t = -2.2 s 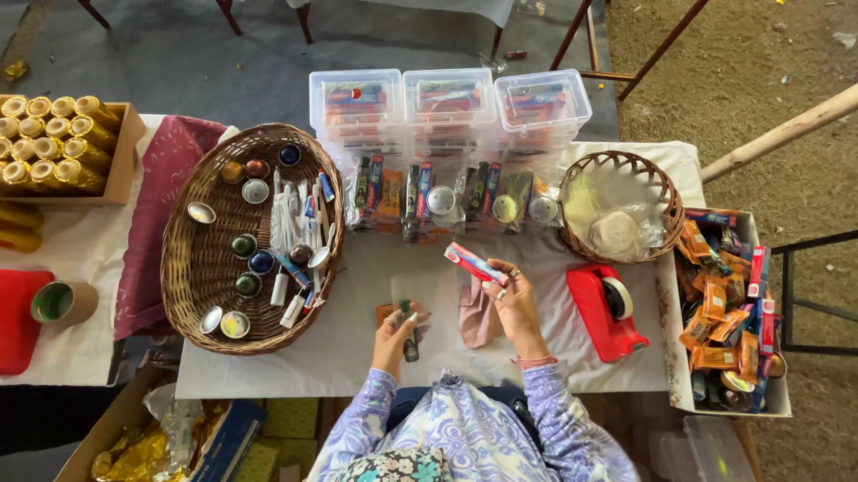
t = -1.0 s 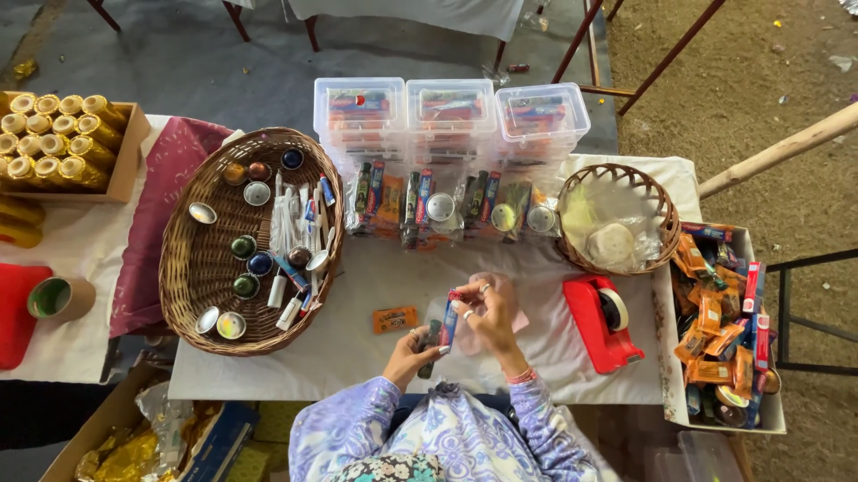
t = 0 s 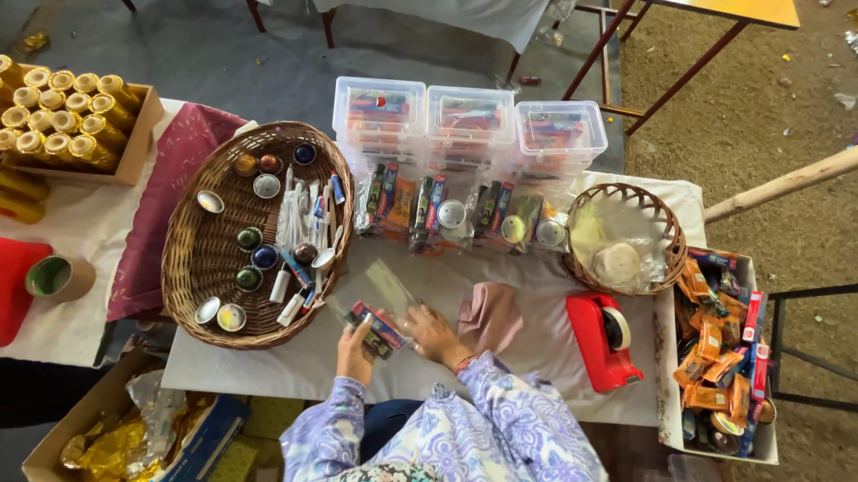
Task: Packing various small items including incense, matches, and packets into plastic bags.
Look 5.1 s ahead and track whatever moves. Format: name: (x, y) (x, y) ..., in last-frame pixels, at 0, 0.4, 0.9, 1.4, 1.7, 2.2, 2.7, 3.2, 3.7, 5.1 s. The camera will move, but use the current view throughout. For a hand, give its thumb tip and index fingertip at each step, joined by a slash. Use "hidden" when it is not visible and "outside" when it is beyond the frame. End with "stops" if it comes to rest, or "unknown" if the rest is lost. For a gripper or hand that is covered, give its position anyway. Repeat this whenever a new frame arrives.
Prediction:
red and blue toothpaste box: (379, 325) (397, 328) (431, 329) (439, 331) (435, 333) (436, 335) (431, 323) (428, 320) (428, 327) (428, 333)
small dark green bottle: (369, 336) (386, 339) (415, 326) (424, 330) (420, 333) (420, 334) (419, 326) (416, 320) (415, 327) (416, 334)
orange packet: (427, 312) (454, 306) (482, 286) (459, 321) (455, 331) (458, 342) (452, 324) (451, 325) (448, 332) (447, 336)
clear plastic bag: (373, 297) (397, 304) (434, 310) (441, 324) (439, 331) (443, 336) (442, 326) (438, 323) (435, 329) (438, 332)
left hand: (367, 319)/(366, 308) (395, 323)/(391, 311) (432, 333)/(430, 319) (435, 341)/(435, 331) (434, 343)/(435, 330) (432, 344)/(433, 326) (418, 329)/(420, 322) (408, 322)/(410, 313) (402, 318)/(402, 314) (406, 322)/(404, 309)
right hand: (412, 343)/(395, 317) (457, 313)/(456, 300) (491, 294)/(502, 271) (463, 320)/(461, 311) (454, 330)/(454, 325) (464, 331)/(463, 324) (456, 330)/(458, 316) (461, 320)/(460, 317) (462, 313)/(460, 308) (459, 322)/(453, 306)

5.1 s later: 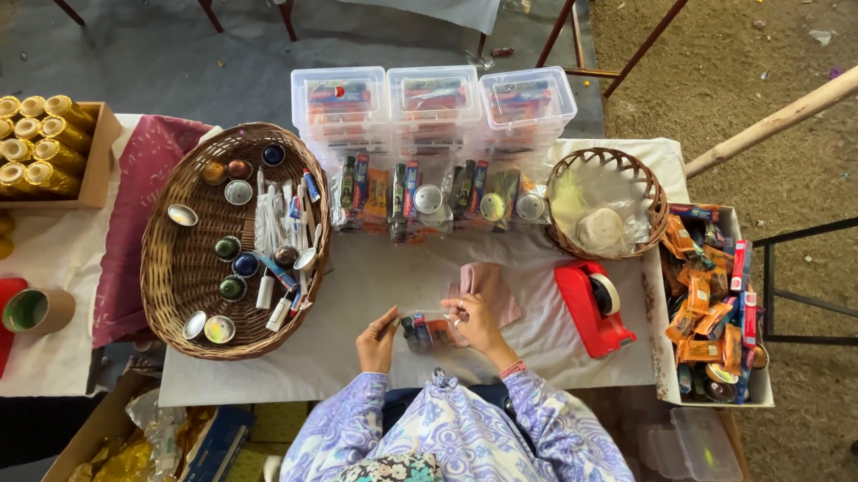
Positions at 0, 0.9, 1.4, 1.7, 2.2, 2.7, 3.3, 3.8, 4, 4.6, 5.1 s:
red and blue toothpaste box: (421, 329) (436, 325) (445, 346) (444, 345) (453, 348) (498, 222) (496, 198) (483, 186) stops
small dark green bottle: (409, 332) (427, 327) (432, 350) (431, 349) (439, 351) (485, 221) (482, 197) (470, 186) stops
orange packet: (440, 331) (455, 327) (463, 347) (463, 348) (471, 348) (517, 229) (514, 206) (500, 192) stops
clear plastic bag: (428, 329) (446, 327) (450, 343) (450, 343) (457, 344) (502, 222) (498, 201) (487, 192) stops
left hand: (397, 321)/(394, 308) (428, 321)/(432, 305) (425, 337)/(425, 321) (417, 325)/(420, 317) (416, 327)/(419, 325) (400, 328)/(411, 332) (402, 330)/(413, 334) (400, 329)/(411, 331) stops
right hand: (450, 316)/(443, 301) (463, 317)/(459, 310) (469, 320)/(467, 321) (468, 309)/(469, 315) (472, 308)/(475, 316) (535, 203)/(535, 202) (528, 173)/(526, 174) (514, 172)/(531, 165) (501, 187)/(521, 174) (504, 192)/(521, 176) (484, 210)/(496, 183)

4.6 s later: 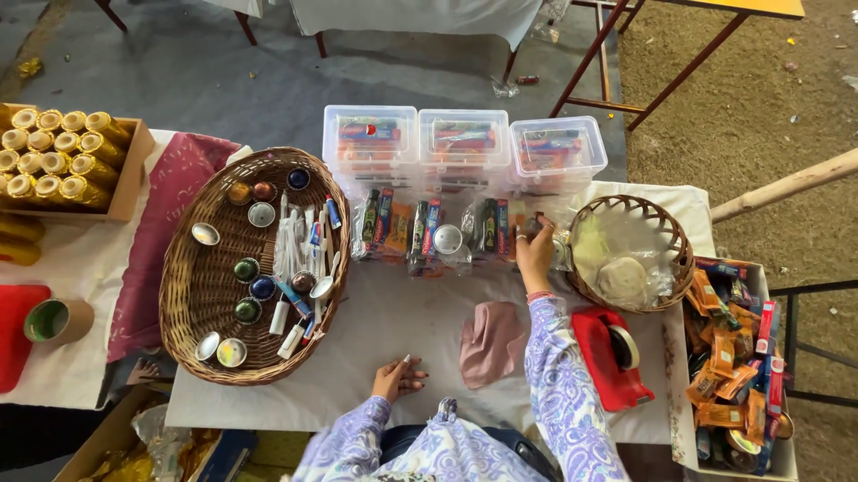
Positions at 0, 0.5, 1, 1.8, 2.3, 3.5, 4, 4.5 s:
left hand: (407, 356)/(417, 359) (404, 356)/(416, 359) (404, 356)/(415, 358) (592, 476)/(610, 460) outside unknown
right hand: (521, 230)/(539, 215) (500, 250)/(513, 224) (486, 323)/(502, 296) (483, 363)/(488, 333) (484, 362)/(489, 332) (485, 360)/(491, 331) (484, 364)/(489, 333) (480, 368)/(486, 336)

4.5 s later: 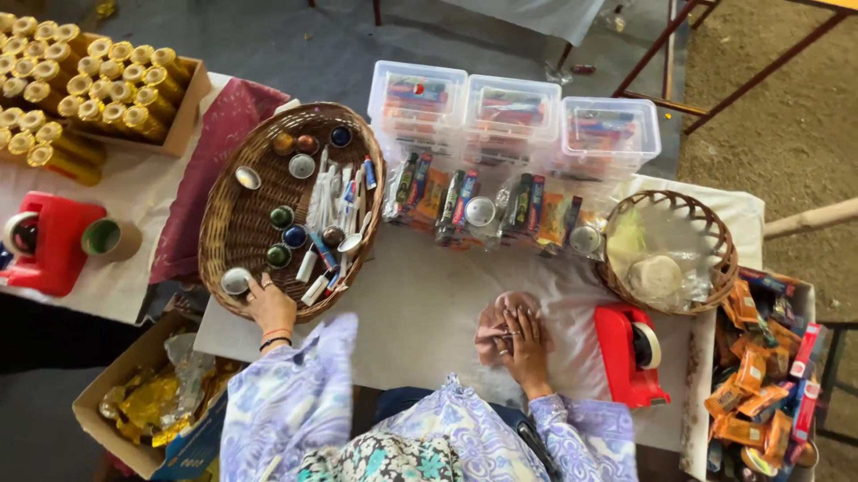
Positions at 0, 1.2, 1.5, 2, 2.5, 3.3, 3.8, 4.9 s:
pink cloth: (508, 325) (511, 324) (516, 314) (526, 333) stops
small round silver tin: hidden (437, 317) (438, 300) stops
small dark green bottle: hidden hidden hidden hidden hidden (752, 319) (849, 438) (807, 430)
red and blue toothpaste box: (804, 408) (804, 408) (804, 408) (804, 408) (804, 408) (804, 408) (804, 408) (829, 404)
left hand: (279, 293)/(262, 274) (433, 344)/(429, 310) (442, 341)/(419, 302) (438, 336)/(420, 300) (440, 340)/(425, 303) (441, 343)/(427, 308) (434, 338)/(421, 305) (433, 343)/(419, 308)
right hand: (496, 340)/(507, 310) (507, 336)/(509, 310) (526, 326)/(524, 311) (579, 340)/(581, 330) (728, 325)/(756, 323) (739, 323)/(756, 313) outside (803, 425)/(809, 425)

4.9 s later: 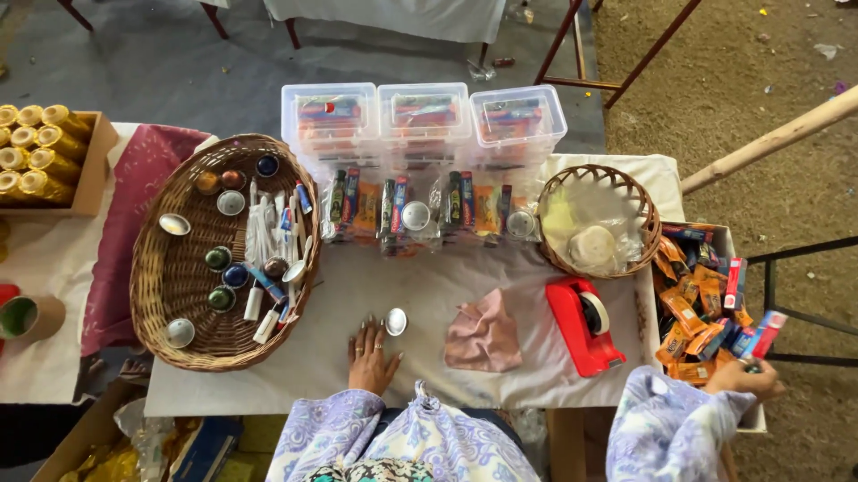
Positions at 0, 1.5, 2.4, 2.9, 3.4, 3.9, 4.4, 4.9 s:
pink cloth: (481, 333) (477, 333) (428, 308) (442, 306) (447, 302) (449, 308) (466, 302) (459, 311)
small dark green bottle: (751, 366) (396, 320) (422, 331) (447, 290) (436, 304) (448, 302) (462, 327) (460, 341)
red and blue toothpaste box: (761, 339) (408, 311) stops
left hand: (399, 354)/(380, 322) (398, 347)/(388, 327) (434, 333)/(432, 330) (438, 337)/(429, 319) (436, 341)/(430, 338) (437, 341)/(436, 327) (461, 347)/(455, 349) (460, 365)/(444, 363)
right hand: (747, 362)/(752, 361) (480, 330)/(480, 320) (438, 334)/(425, 312) (444, 322)/(460, 302) (448, 315)/(433, 319) (452, 314)/(443, 310) (476, 304)/(461, 299) (463, 308)/(449, 309)

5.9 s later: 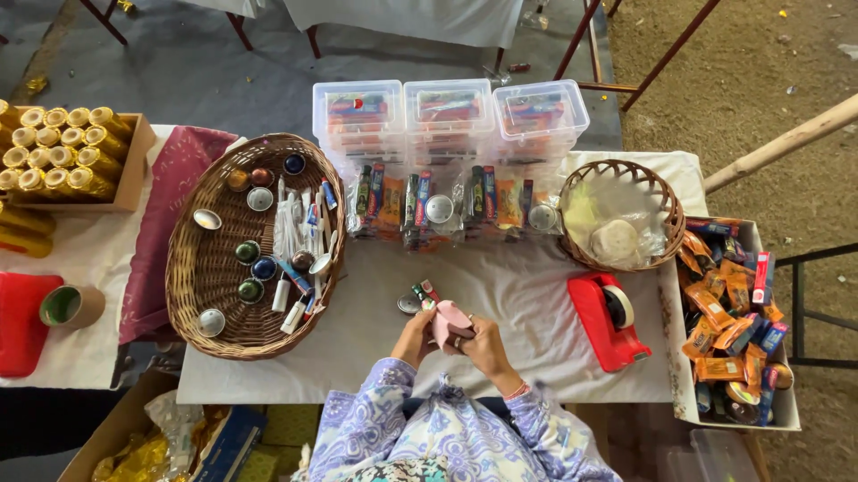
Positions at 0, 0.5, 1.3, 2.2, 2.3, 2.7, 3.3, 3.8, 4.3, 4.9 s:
pink cloth: (450, 323) (461, 310) (477, 299) (481, 308) (473, 308) (470, 305) (461, 338) (447, 330) (457, 319) (490, 302)
small dark green bottle: (424, 299) (444, 303) (477, 311) (484, 308) (477, 305) (442, 288) (447, 321) (431, 303) (417, 294) (479, 337)
left hand: (430, 306)/(444, 311) (467, 346)/(455, 337) (465, 326)/(470, 353) (465, 338)/(470, 368) (464, 335)/(468, 368) (432, 312)/(444, 329) (446, 310)/(459, 299) (421, 296)/(435, 291) (422, 304)/(435, 299) (480, 353)/(466, 351)
right hand: (453, 333)/(450, 324) (470, 314)/(461, 306) (493, 294)/(476, 295) (493, 291)/(482, 300) (489, 292)/(472, 305) (457, 322)/(449, 313) (455, 329)/(440, 312) (444, 339)/(446, 313) (462, 330)/(453, 327) (501, 285)/(482, 302)

